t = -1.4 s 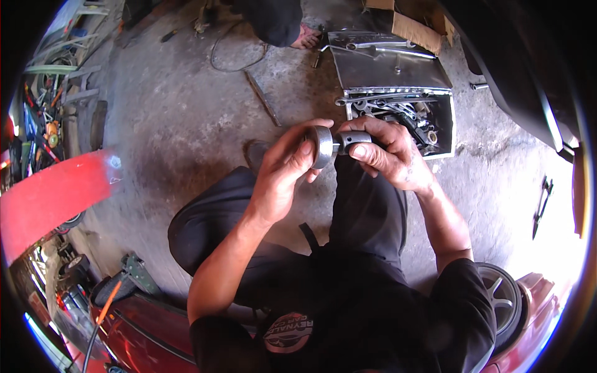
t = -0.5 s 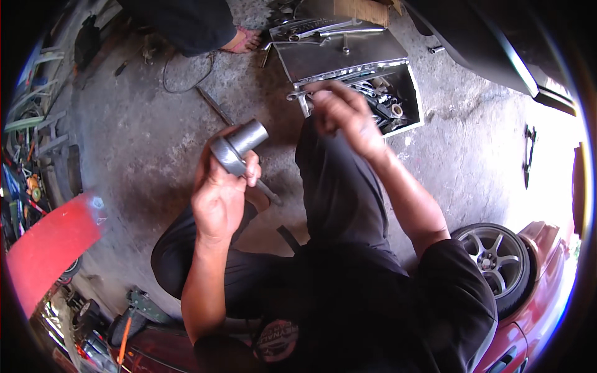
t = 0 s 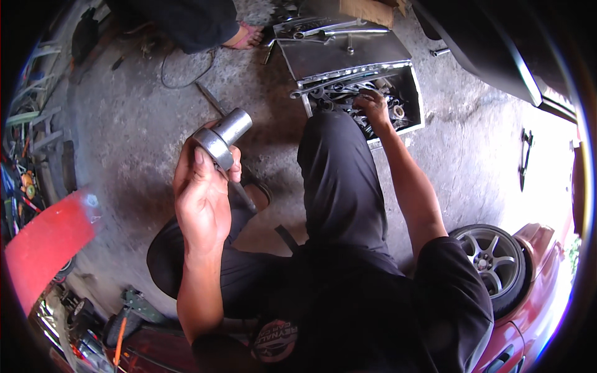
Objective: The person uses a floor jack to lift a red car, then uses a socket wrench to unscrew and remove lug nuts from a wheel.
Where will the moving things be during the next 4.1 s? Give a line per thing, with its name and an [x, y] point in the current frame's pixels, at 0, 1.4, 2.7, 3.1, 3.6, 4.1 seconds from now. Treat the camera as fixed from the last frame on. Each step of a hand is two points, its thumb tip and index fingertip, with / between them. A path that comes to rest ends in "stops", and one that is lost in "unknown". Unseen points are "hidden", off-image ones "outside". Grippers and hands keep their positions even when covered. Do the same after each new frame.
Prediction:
long chrome ratchet wrench: [222, 159] outside [72, 317] [77, 322] [96, 313] [114, 314]
dark steel socket: [233, 126] outside [81, 324] [84, 327] [102, 322] [118, 321]
left hand: [190, 151]/[213, 128] outside [97, 346]/[99, 344] [109, 366]/[109, 368] [115, 362]/[115, 363] [113, 362]/[114, 363]
right hand: [356, 100]/[355, 94] outside/[147, 370] [64, 320]/[63, 315] [69, 325]/[69, 322] [89, 314]/[91, 310] [110, 314]/[111, 311]

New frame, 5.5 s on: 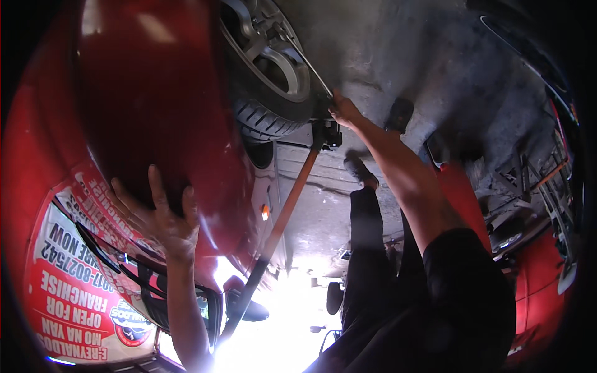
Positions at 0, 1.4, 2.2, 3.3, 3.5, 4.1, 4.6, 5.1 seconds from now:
long chrome ratchet wrench: [309, 65] [301, 70] [283, 45] [317, 47] [324, 63] [344, 80] [338, 88] [338, 83]
dark steel socket: [273, 34] [277, 34] [262, 38] [304, 48] [310, 63] [331, 79] [329, 87] [323, 81]
left hand: [193, 189]/[154, 162] [181, 196]/[142, 173] [176, 204]/[132, 183] [178, 197]/[134, 178] [181, 193]/[137, 173] [179, 190]/[138, 169] [175, 193]/[136, 170] [172, 196]/[131, 174]
right hand: [328, 105]/[329, 101] [315, 117]/[313, 94] [292, 61]/[295, 45] [307, 53]/[315, 38] [315, 71]/[320, 51] [332, 85]/[337, 69] [335, 94]/[335, 74] [342, 84]/[335, 74]

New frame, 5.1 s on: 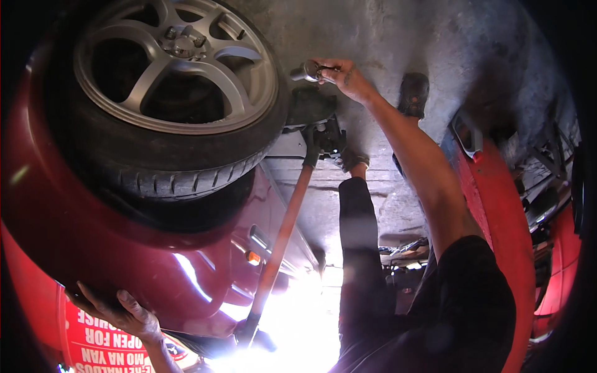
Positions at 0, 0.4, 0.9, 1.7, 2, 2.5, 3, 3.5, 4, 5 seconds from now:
long chrome ratchet wrench: [317, 71] [309, 52] [231, 41] [282, 108] [289, 93] [213, 49] [216, 53] [215, 53] [287, 110] [253, 26]
dark steel socket: [298, 74] hidden hidden [206, 54] [208, 55] [200, 56] [202, 61] [201, 60] [204, 59] [238, 36]
left hand: [118, 293]/[78, 278] [123, 289]/[82, 277] [127, 290]/[85, 276] stops
right hand: [323, 72]/[311, 61] [308, 62]/[289, 28] [228, 36]/[225, 28] [220, 45]/[221, 53] [229, 49]/[237, 56] [220, 60]/[216, 41] [229, 64]/[211, 44] [220, 66]/[218, 44] [217, 67]/[218, 43] [240, 32]/[257, 33]

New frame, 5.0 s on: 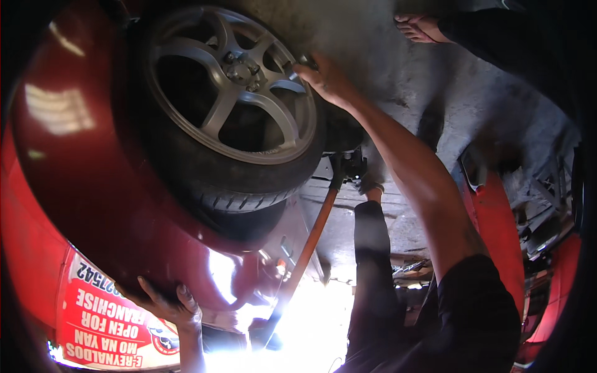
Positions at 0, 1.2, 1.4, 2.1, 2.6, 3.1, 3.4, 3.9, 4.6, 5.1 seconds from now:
long chrome ratchet wrench: [304, 63] [414, 272] [409, 295] [377, 314] [371, 315] [362, 305] [365, 291] [369, 266] [374, 264] [366, 251]
dark steel socket: [290, 71] [419, 330] [396, 359] [379, 343] [378, 336] [381, 309] [382, 295] [382, 276] [389, 269] [390, 269]
left hand: [178, 285]/[136, 274] [165, 244]/[125, 234] [159, 228]/[121, 205] [381, 299]/[386, 290] [375, 314]/[376, 312] [356, 309]/[357, 303] [349, 312]/[347, 311] [384, 277]/[382, 273] [390, 269]/[389, 268] [391, 270]/[391, 268]
right hand: [294, 70]/[305, 69] [426, 337]/[423, 320] [400, 365]/[406, 351] [377, 346]/[383, 339] [376, 337]/[380, 333] [374, 322]/[375, 317] [375, 307]/[375, 304] [380, 278]/[380, 275] [383, 279]/[383, 275] [379, 259]/[380, 258]

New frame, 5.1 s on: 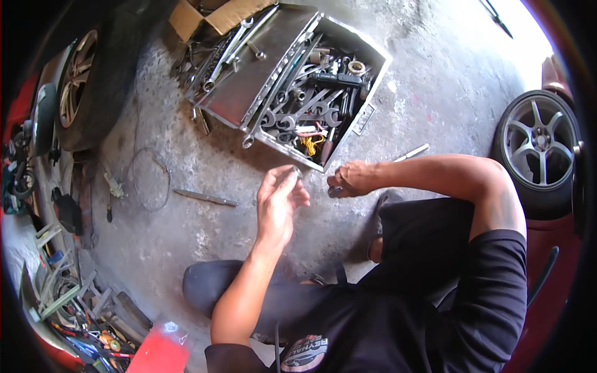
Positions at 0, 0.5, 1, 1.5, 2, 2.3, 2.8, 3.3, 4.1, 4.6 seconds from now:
long chrome ratchet wrench: [384, 165] [367, 164] stops
dark steel socket: [295, 173] [288, 182] [287, 168] [280, 167] [259, 173] [265, 182] [254, 180] [248, 181] [265, 191] [267, 194]
shiny chrome socket: hidden hidden [327, 56] [280, 144] [273, 156] [268, 157] [272, 159] [266, 159] stops
left hand: [289, 175]/[292, 169] [281, 185]/[283, 178] [277, 170]/[282, 161] [265, 161]/[274, 149] [269, 167]/[266, 154] [259, 169]/[260, 157] [271, 174]/[261, 154] [264, 171]/[254, 154] [250, 170]/[257, 159] [255, 173]/[261, 164]
right hand: [335, 197]/[337, 183] [321, 57]/[327, 52] [333, 49]/[330, 53] [293, 145]/[289, 137] [285, 156]/[281, 149] [282, 159]/[268, 146] [283, 165]/[270, 153] [279, 166]/[266, 152] [277, 162]/[258, 151] [276, 153]/[256, 149]

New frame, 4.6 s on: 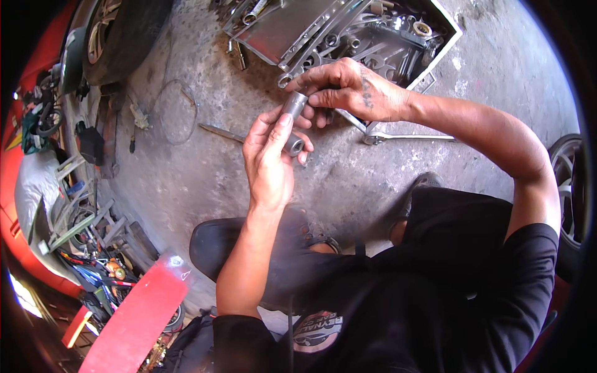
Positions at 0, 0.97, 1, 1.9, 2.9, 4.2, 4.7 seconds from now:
dark steel socket: [293, 145] [299, 148] [299, 148] [303, 147] [304, 148] [285, 140] [277, 135]
shiny chrome socket: [294, 105] [298, 107] [298, 107] [300, 112] stops
left hand: [283, 118]/[292, 109] [287, 120]/[302, 115] [288, 120]/[303, 115] [291, 121]/[306, 121] [296, 124]/[305, 119] [278, 114]/[289, 108] [303, 131]/[295, 106]
right hand: [312, 99]/[289, 90] [306, 99]/[287, 94] [306, 99]/[288, 94] [313, 109]/[290, 100] [313, 112]/[291, 103] [308, 139]/[307, 119] [310, 132]/[308, 113]

